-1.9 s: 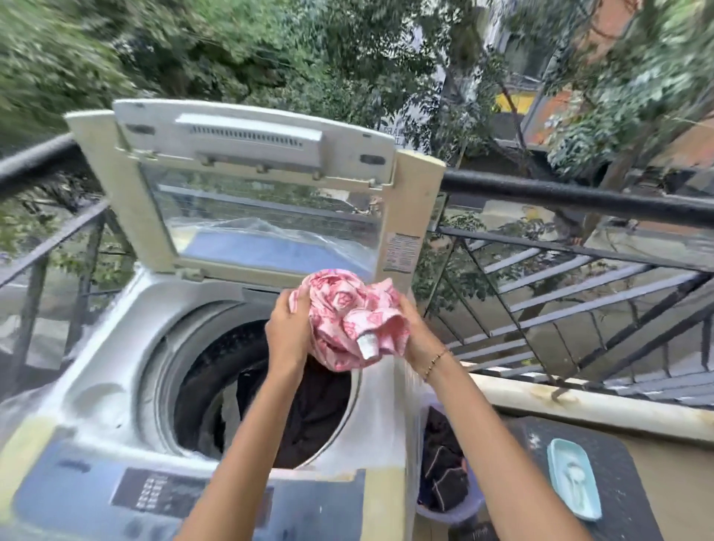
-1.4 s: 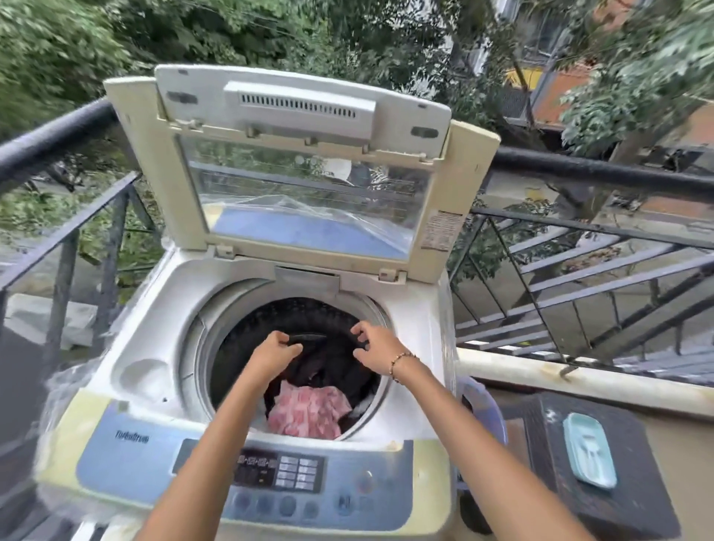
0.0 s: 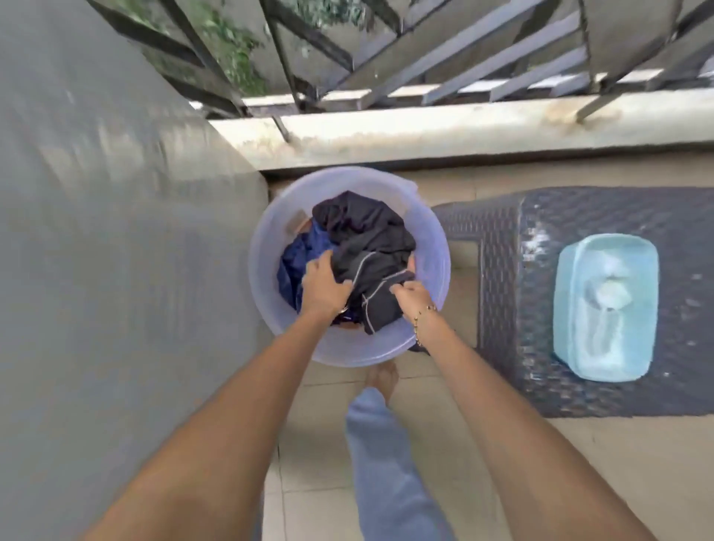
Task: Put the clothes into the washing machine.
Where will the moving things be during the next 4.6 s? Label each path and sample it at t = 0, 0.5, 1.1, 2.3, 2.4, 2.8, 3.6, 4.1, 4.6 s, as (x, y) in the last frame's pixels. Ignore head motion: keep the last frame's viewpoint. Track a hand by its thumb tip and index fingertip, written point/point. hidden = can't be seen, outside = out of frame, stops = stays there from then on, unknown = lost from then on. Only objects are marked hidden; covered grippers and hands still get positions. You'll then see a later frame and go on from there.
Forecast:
dark grey garment with white piping: (368, 254) (374, 263) (355, 301) (402, 268) (373, 272) hidden outside outside outside
left hand: (350, 280)/(328, 252) (375, 319)/(384, 318) (337, 273)/(342, 272) unknown
right hand: (390, 287)/(393, 296) (369, 268)/(394, 262) (359, 299)/(368, 268) (511, 368)/(538, 299) unknown

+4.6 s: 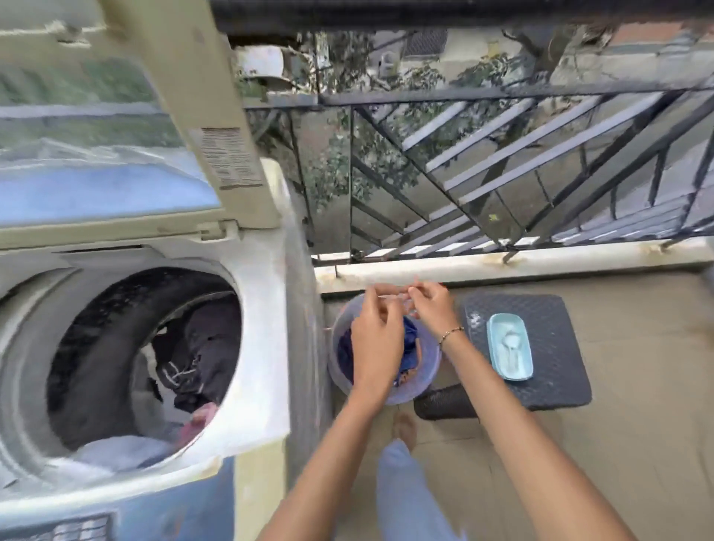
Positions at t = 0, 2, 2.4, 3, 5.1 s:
blue satin curtain with eyelets: (404, 340) (397, 341) (389, 338) (381, 324) (395, 353)
left hand: (390, 300)/(400, 297) (363, 342)/(363, 352) (386, 319)/(373, 317) (368, 344)/(364, 340) (361, 347)/(366, 347)
right hand: (413, 292)/(403, 294) (398, 354)/(397, 353) (396, 353)/(401, 355) (393, 303)/(396, 316) (405, 341)/(400, 344)

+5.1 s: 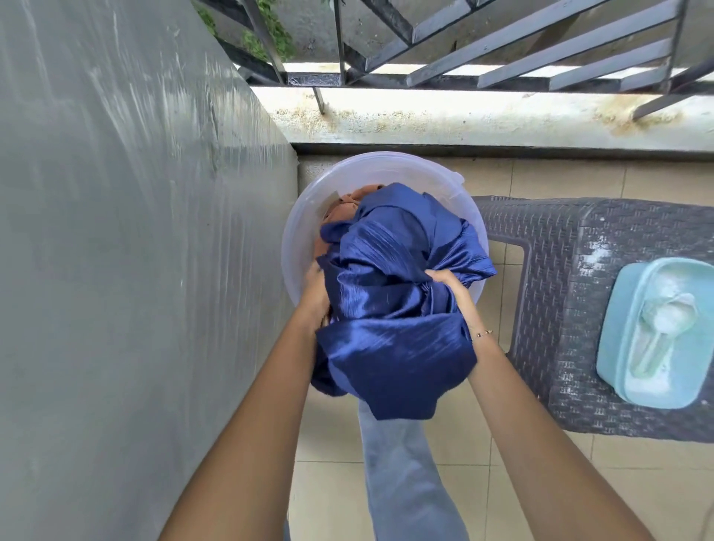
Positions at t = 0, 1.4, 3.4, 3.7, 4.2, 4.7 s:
blue satin curtain with eyelets: (396, 296) (498, 285) hidden hidden outside outside
right hand: (421, 270)/(410, 275) (605, 221)/(620, 174) unknown

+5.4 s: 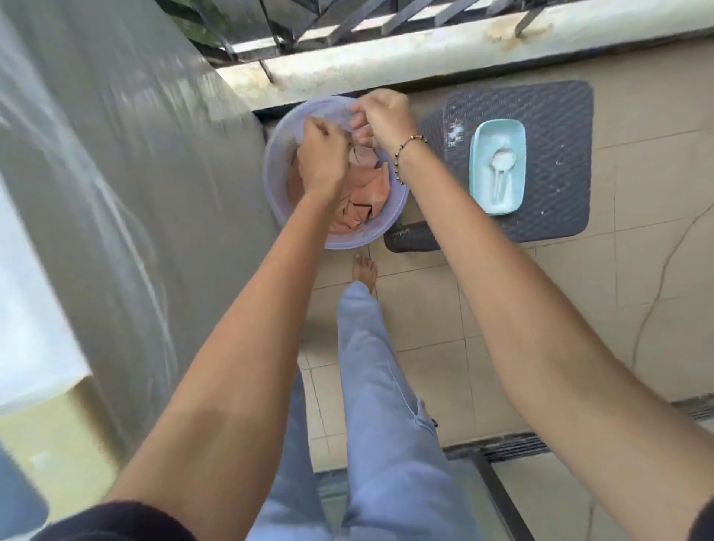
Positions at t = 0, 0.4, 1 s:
peach cloth bundle: (355, 195) (355, 195) (336, 179)
left hand: (330, 127)/(333, 135) (319, 163)/(321, 166) (313, 185)/(286, 174)
right hand: (360, 112)/(355, 114) (366, 157)/(358, 164) (353, 189)/(385, 177)

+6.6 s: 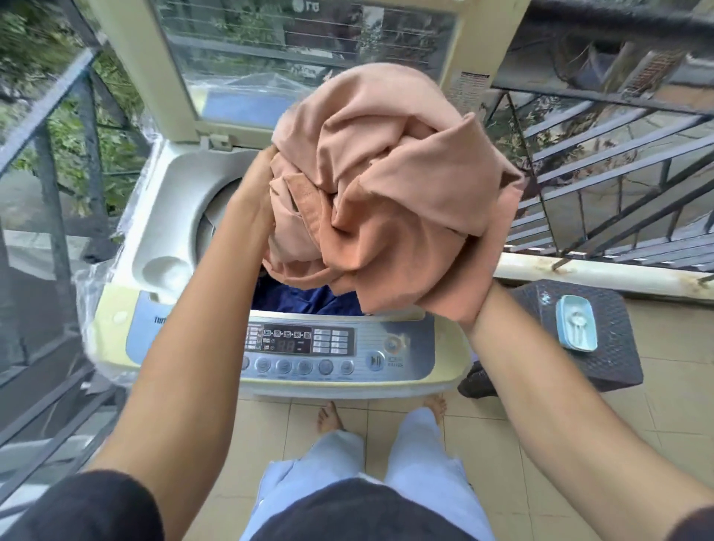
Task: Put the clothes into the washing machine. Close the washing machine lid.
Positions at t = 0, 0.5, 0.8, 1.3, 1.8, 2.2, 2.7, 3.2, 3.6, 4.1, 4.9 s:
peach cloth bundle: hidden (322, 257) (305, 260) stops
washing machine lid with window: (318, 50) (318, 50) (318, 50) (318, 50) (318, 50) (310, 43) (311, 43) (302, 57) (284, 106) (281, 185) (298, 217)

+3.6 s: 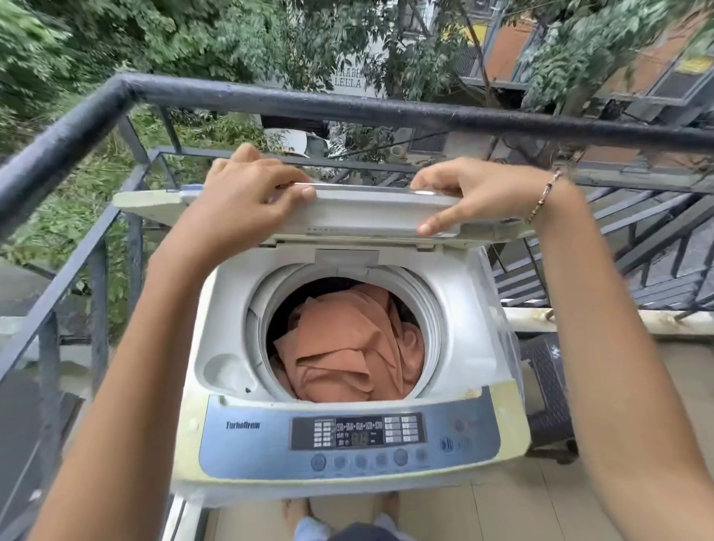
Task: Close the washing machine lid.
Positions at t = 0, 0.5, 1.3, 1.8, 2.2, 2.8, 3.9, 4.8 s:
washing machine lid with window: (346, 218) (344, 283) (346, 305) (347, 307) (346, 308) (347, 310) (349, 310) (356, 227)
left hand: (315, 182)/(314, 179) (313, 348)/(302, 336) (305, 408)/(301, 390) (332, 394)/(322, 391) (332, 391)/(325, 387) (334, 390)/(334, 384) (333, 412)/(322, 387) (334, 211)/(303, 201)
right hand: (413, 234)/(411, 212) (413, 358)/(408, 343) (388, 395)/(385, 384) (383, 397)/(384, 384) (389, 399)/(384, 390) (399, 396)/(388, 384) (385, 408)/(387, 387) (423, 223)/(433, 208)

